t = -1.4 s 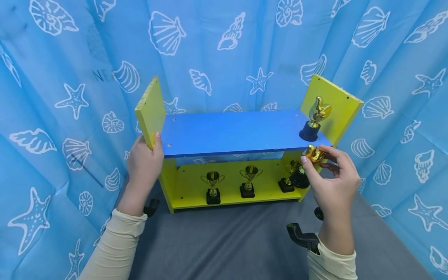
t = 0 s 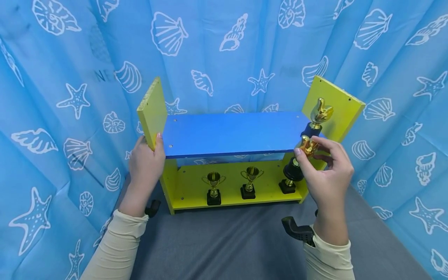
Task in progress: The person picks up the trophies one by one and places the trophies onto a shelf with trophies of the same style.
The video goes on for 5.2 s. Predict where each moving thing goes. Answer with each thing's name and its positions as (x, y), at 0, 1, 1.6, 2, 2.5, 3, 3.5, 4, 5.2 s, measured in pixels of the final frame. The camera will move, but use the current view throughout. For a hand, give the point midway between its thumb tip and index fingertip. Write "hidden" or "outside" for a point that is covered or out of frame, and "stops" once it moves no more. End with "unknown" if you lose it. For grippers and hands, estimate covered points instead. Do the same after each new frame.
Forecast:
gold thumbs-up trophy with black base: (300, 157) (298, 151) (300, 146) (300, 145) (297, 141) (294, 139) (288, 137) (287, 135) (279, 133)
right hand: (309, 145) (306, 138) (310, 133) (309, 130) (307, 127) (303, 125) (296, 124) (293, 122) (285, 119)

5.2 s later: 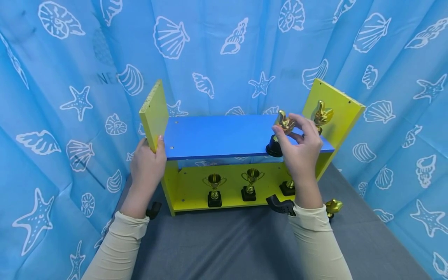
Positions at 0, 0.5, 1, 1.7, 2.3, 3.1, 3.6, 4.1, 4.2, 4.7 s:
gold thumbs-up trophy with black base: (279, 135) (275, 133) (272, 132) (267, 131) stops
right hand: (285, 121) (281, 120) (277, 120) (271, 118) (268, 118) (267, 118) (269, 119) stops

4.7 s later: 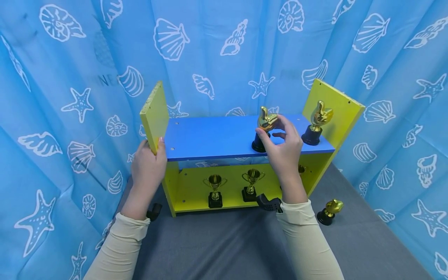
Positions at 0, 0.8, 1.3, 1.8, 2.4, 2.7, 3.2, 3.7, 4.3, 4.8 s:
right hand: (270, 122) (269, 126) (271, 128) (275, 133) (278, 142) (283, 147) (297, 155) (302, 159) (307, 164) (314, 167)

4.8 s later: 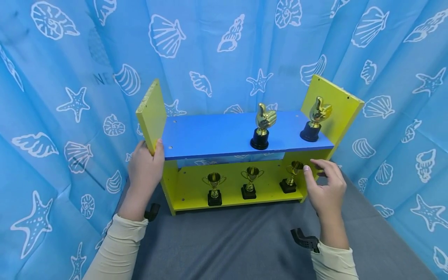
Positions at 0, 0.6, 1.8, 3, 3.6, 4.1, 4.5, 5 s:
right hand: (313, 164) (311, 172) (314, 182) (320, 190) (322, 193) (325, 195) (330, 195) (333, 195)

